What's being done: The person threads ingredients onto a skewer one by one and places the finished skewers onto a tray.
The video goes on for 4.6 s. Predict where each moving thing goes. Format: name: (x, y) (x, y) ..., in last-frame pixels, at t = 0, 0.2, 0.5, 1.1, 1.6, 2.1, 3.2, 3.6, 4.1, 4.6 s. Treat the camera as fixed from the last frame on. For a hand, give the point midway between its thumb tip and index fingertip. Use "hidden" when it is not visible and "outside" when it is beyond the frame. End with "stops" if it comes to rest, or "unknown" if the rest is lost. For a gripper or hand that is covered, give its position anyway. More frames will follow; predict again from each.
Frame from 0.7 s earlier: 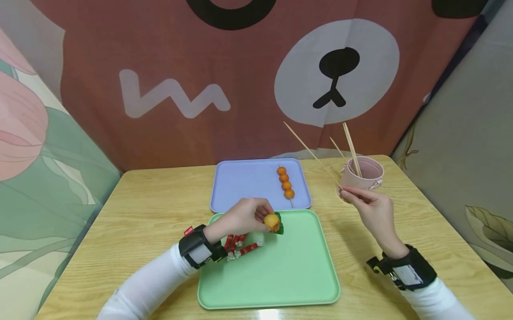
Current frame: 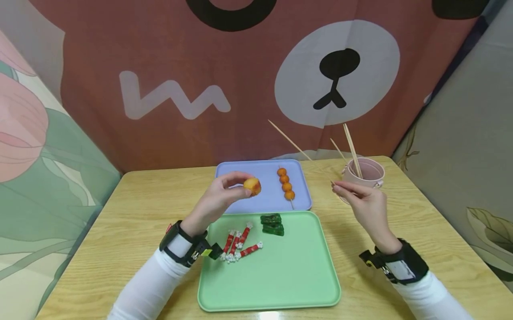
bamboo skewer: (303, 153) (297, 151) (289, 152) (274, 161) (271, 166) (272, 166) (276, 170) stops
golden fish cake piece: (252, 187) (245, 175) (236, 162) (217, 137) (220, 138) (223, 139) (230, 144) stops
left hand: (254, 186) (246, 174) (235, 160) (213, 135) (216, 136) (219, 137) (228, 142) stops
right hand: (338, 186) (333, 184) (327, 184) (318, 189) (316, 192) (317, 194) stops

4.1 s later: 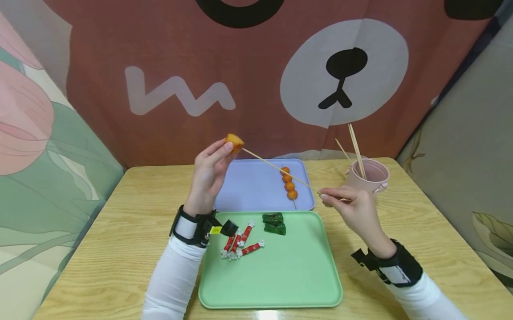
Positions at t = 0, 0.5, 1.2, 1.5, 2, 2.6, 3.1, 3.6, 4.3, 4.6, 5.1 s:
bamboo skewer: (279, 169) (279, 169) (277, 169) (276, 167) (275, 164) (273, 163) (271, 161) (270, 162) (286, 159) (297, 163) (319, 168)
golden fish cake piece: (235, 142) (234, 143) (248, 149) (263, 157) (274, 163) (281, 167) (287, 173) (292, 177) (306, 175) (317, 179) (336, 183)
left hand: (232, 141) (231, 141) (246, 147) (261, 155) (271, 160) (280, 165) (286, 171) (291, 175) (281, 177) (274, 191) (273, 216)
right hand: (325, 197) (323, 197) (320, 198) (319, 197) (318, 196) (315, 194) (313, 193) (311, 194) (326, 192) (336, 195) (355, 200)

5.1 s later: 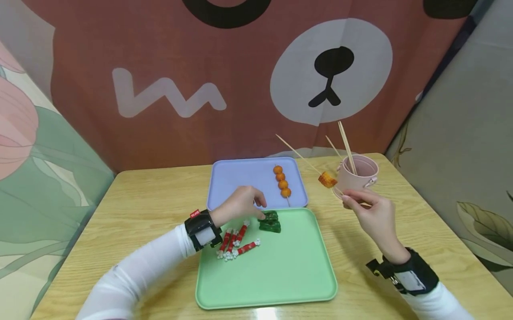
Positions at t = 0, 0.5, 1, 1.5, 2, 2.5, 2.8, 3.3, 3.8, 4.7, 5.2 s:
bamboo skewer: (310, 165) (317, 168) (316, 167) (316, 166) (313, 164) (303, 160) (294, 159) (280, 162) (270, 164) stops
golden fish cake piece: (328, 180) (334, 182) (332, 181) (332, 180) (328, 177) (320, 174) (311, 172) (300, 174) (293, 176) stops
green kelp knot: (270, 226) (271, 226) (272, 227) (271, 227) (269, 210) (262, 185) (251, 170) (233, 148) (224, 139) (230, 143) (233, 145)
left hand: (267, 214) (267, 227) (265, 230) (264, 228) (268, 211) (260, 188) (250, 173) (232, 153) (222, 146) (229, 150) (232, 151)
right hand: (346, 195) (353, 198) (352, 198) (352, 197) (347, 194) (339, 189) (331, 187) (321, 188) (315, 189) stops

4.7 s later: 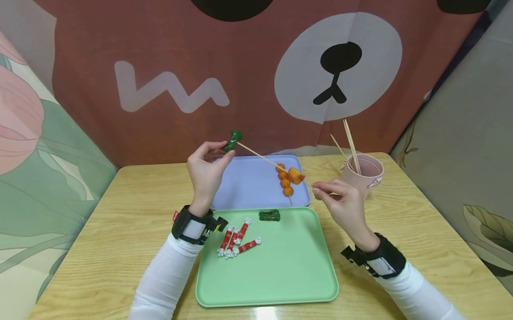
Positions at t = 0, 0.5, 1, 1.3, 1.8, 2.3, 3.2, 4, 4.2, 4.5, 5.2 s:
bamboo skewer: (274, 164) (275, 165) (274, 165) (273, 165) (273, 166) (272, 164) (271, 164) (271, 165) (271, 165) (271, 165) (301, 167)
golden fish cake piece: (296, 176) (296, 176) (296, 177) (295, 176) (294, 178) (291, 177) (288, 178) (288, 181) (288, 181) (288, 181) (317, 181)
green kelp knot: (232, 140) (236, 143) (240, 146) (240, 146) (240, 148) (256, 156) (270, 165) (271, 166) (270, 166) (272, 166) (301, 167)
left hand: (231, 147) (235, 148) (239, 152) (239, 152) (241, 154) (255, 163) (268, 173) (268, 173) (269, 173) (270, 173) (267, 198)
right hand: (317, 190) (318, 189) (317, 190) (317, 190) (317, 192) (312, 193) (309, 196) (305, 199) (305, 199) (306, 198) (336, 196)

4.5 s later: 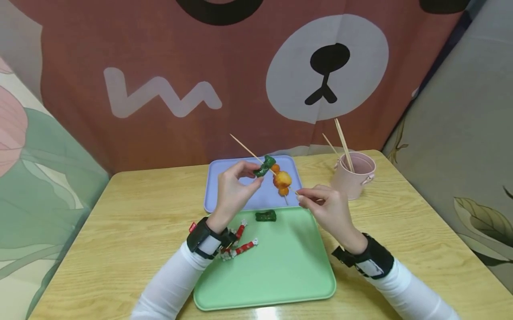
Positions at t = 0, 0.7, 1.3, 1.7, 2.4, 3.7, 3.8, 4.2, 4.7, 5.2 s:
bamboo skewer: (265, 165) (295, 167) (309, 169) (311, 170) (312, 170) (275, 159) (272, 160) (265, 160) stops
golden fish cake piece: (282, 180) (311, 180) (325, 181) (326, 182) (326, 182) (293, 171) (290, 172) (288, 173) stops
green kelp knot: (265, 166) (294, 167) (308, 169) (309, 170) (310, 170) (273, 161) (271, 162) (267, 162) stops
green kelp knot: (265, 215) (265, 215) (265, 215) (265, 218) (268, 216) (232, 155) (231, 151) (224, 136) (220, 133) (219, 134)
left hand: (264, 173) (263, 198) (261, 221) (261, 221) (265, 218) (232, 160) (230, 157) (222, 143) (218, 141) (217, 141)
right hand: (300, 197) (330, 194) (343, 196) (345, 197) (346, 197) (313, 184) (311, 185) (309, 187) stops

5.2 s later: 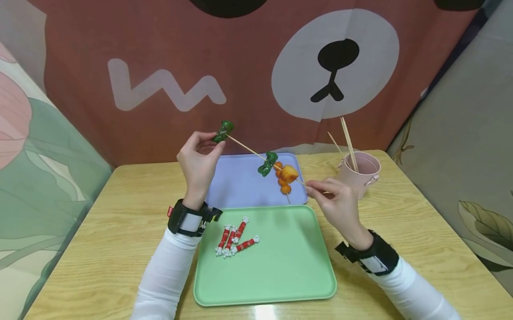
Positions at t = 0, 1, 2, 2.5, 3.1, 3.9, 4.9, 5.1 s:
bamboo skewer: (266, 160) (270, 162) (271, 163) (269, 162) (269, 161) (270, 162) (272, 169) (270, 174)
golden fish cake piece: (289, 174) (292, 175) (292, 175) (291, 176) (290, 175) (287, 179) (278, 180) (274, 182)
green kelp knot: (224, 132) (231, 136) (231, 137) (229, 136) (254, 147) (262, 154) (267, 159) (266, 163)
left hand: (220, 138) (230, 144) (228, 145) (227, 143) (251, 155) (258, 159) (211, 163) (196, 168)
right hand: (310, 189) (311, 188) (313, 190) (311, 191) (309, 191) (304, 196) (282, 197) (280, 200)

